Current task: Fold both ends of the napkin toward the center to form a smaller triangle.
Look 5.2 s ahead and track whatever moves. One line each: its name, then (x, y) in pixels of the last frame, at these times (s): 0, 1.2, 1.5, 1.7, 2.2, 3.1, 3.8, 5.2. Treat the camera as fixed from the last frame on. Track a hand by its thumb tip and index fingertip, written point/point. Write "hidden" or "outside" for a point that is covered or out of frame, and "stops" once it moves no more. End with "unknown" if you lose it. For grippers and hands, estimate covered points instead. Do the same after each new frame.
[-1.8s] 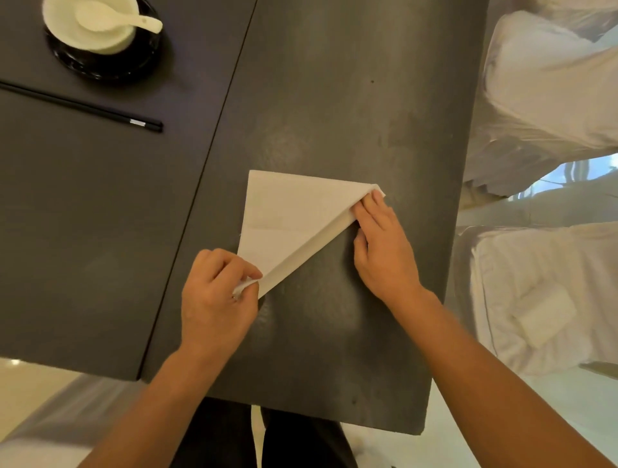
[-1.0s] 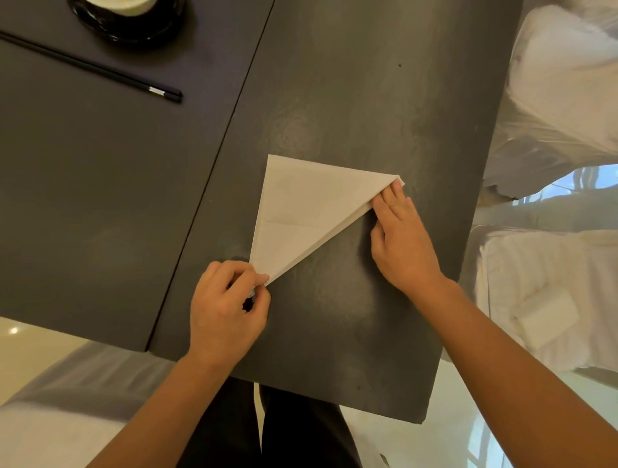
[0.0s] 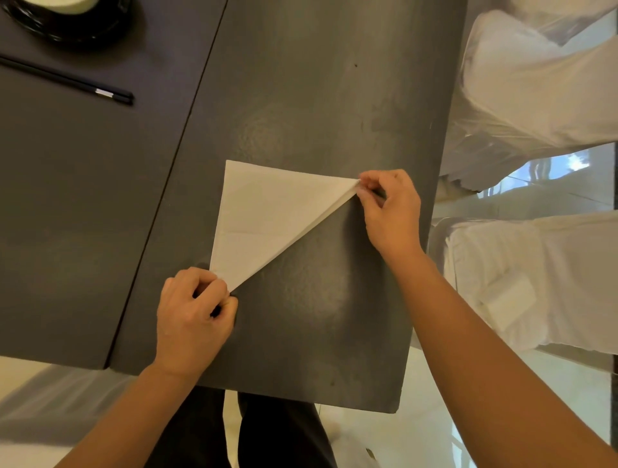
left hand: (223, 288)/(218, 301) (222, 298)/(217, 302) (242, 273)/(228, 289) (320, 239)/(314, 234) (367, 222)/(346, 177) (251, 273)/(256, 271) (240, 264)/(249, 264) (349, 215)/(329, 173)
right hand: (363, 189)/(360, 179) (371, 196)/(365, 196) (368, 194)/(357, 187) (372, 200)/(354, 188) (361, 197)/(368, 194) (365, 201)/(355, 184) (365, 206)/(356, 182) (326, 213)/(328, 165)

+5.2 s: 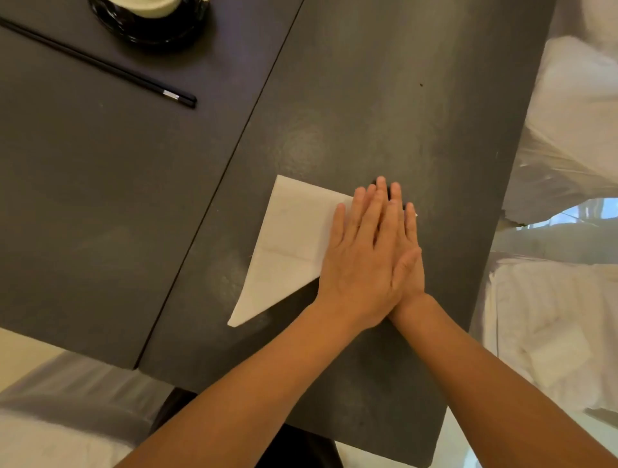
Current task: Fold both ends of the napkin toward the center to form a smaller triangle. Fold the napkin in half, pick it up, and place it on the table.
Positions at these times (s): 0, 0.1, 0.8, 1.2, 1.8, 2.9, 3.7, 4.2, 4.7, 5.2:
left hand: (404, 243)/(386, 195) (404, 232)/(380, 190) (345, 222)/(323, 182) (313, 256)/(283, 210) (295, 283)/(261, 235) (259, 290)/(246, 273) (253, 303)/(241, 308) (248, 316)/(246, 308) (246, 324)/(241, 319) (310, 252)/(282, 210)
right hand: (373, 235)/(386, 187) (367, 238)/(385, 185) (353, 226)/(373, 187) (352, 226)/(375, 187) (352, 226)/(375, 187) (301, 193)/(309, 156) (270, 170)/(271, 173) (408, 212)/(413, 213) (411, 207)/(413, 213) (407, 215)/(409, 214)

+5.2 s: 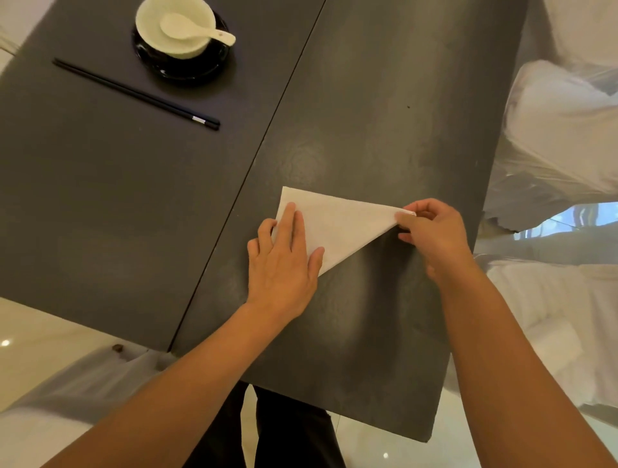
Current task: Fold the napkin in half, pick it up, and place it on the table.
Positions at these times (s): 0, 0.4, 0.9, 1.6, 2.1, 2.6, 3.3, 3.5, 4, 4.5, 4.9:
white cloth napkin: (316, 238) (325, 237) (298, 248) (292, 249) (291, 251) (291, 254) (303, 256) stops
left hand: (318, 248)/(292, 214) (316, 239)/(301, 213) (279, 205)/(280, 193) (294, 217)/(280, 185) (292, 220)/(286, 187) (294, 268)/(323, 237) (297, 290)/(300, 231) (266, 296)/(292, 244) (274, 306)/(271, 250) (267, 315)/(262, 259) (238, 312)/(253, 265)
right hand: (400, 215)/(401, 214) (387, 221)/(393, 223) (293, 276)/(295, 276) (252, 297)/(253, 292) (248, 306)/(252, 304) (239, 322)/(264, 306) (314, 265)/(339, 248) (253, 236)/(273, 212) (269, 248)/(284, 214) (293, 231)/(306, 198) (241, 301)/(271, 268)

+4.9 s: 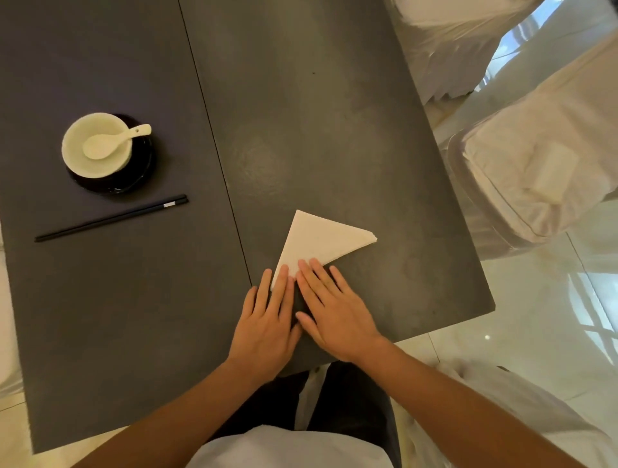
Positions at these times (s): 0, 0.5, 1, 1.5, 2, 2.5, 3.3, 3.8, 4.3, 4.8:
white cloth napkin: (315, 247) (315, 246) (314, 244) (314, 243) (314, 244) (310, 244) (346, 233) (414, 153) (381, 143) (112, 275)
left hand: (302, 318)/(288, 278) (306, 317)/(287, 281) (359, 271)/(348, 234) (346, 271)/(346, 225) (318, 242)/(306, 202) (294, 269)/(274, 264) (297, 264)/(296, 259) (311, 213)/(314, 197) (252, 222)/(257, 197) (22, 342)/(43, 318)
right hand: (298, 309)/(301, 271) (343, 273)/(356, 239) (354, 264)/(373, 232) (353, 264)/(373, 233) (351, 263)/(371, 232) (347, 238)/(356, 230) (398, 242)/(395, 238) (519, 155)/(489, 143) (523, 139)/(481, 126) (209, 257)/(197, 245)

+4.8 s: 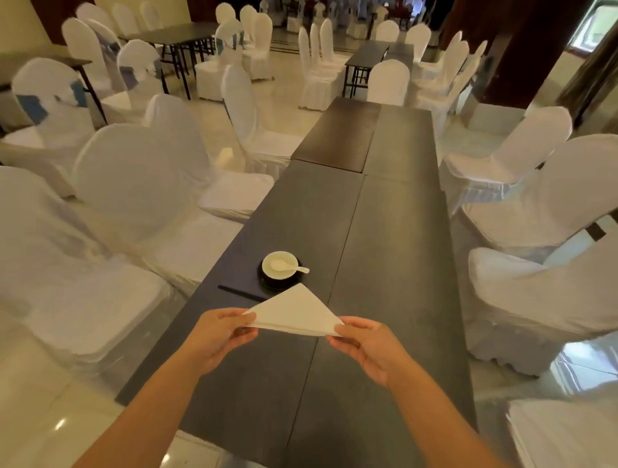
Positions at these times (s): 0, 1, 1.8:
white cloth napkin: (296, 315) (244, 329) (249, 329)
left hand: (253, 317)/(257, 315) (215, 323)/(216, 326) (218, 323)/(217, 323)
right hand: (335, 329)/(331, 323) (265, 345)/(268, 341) (272, 353)/(279, 347)

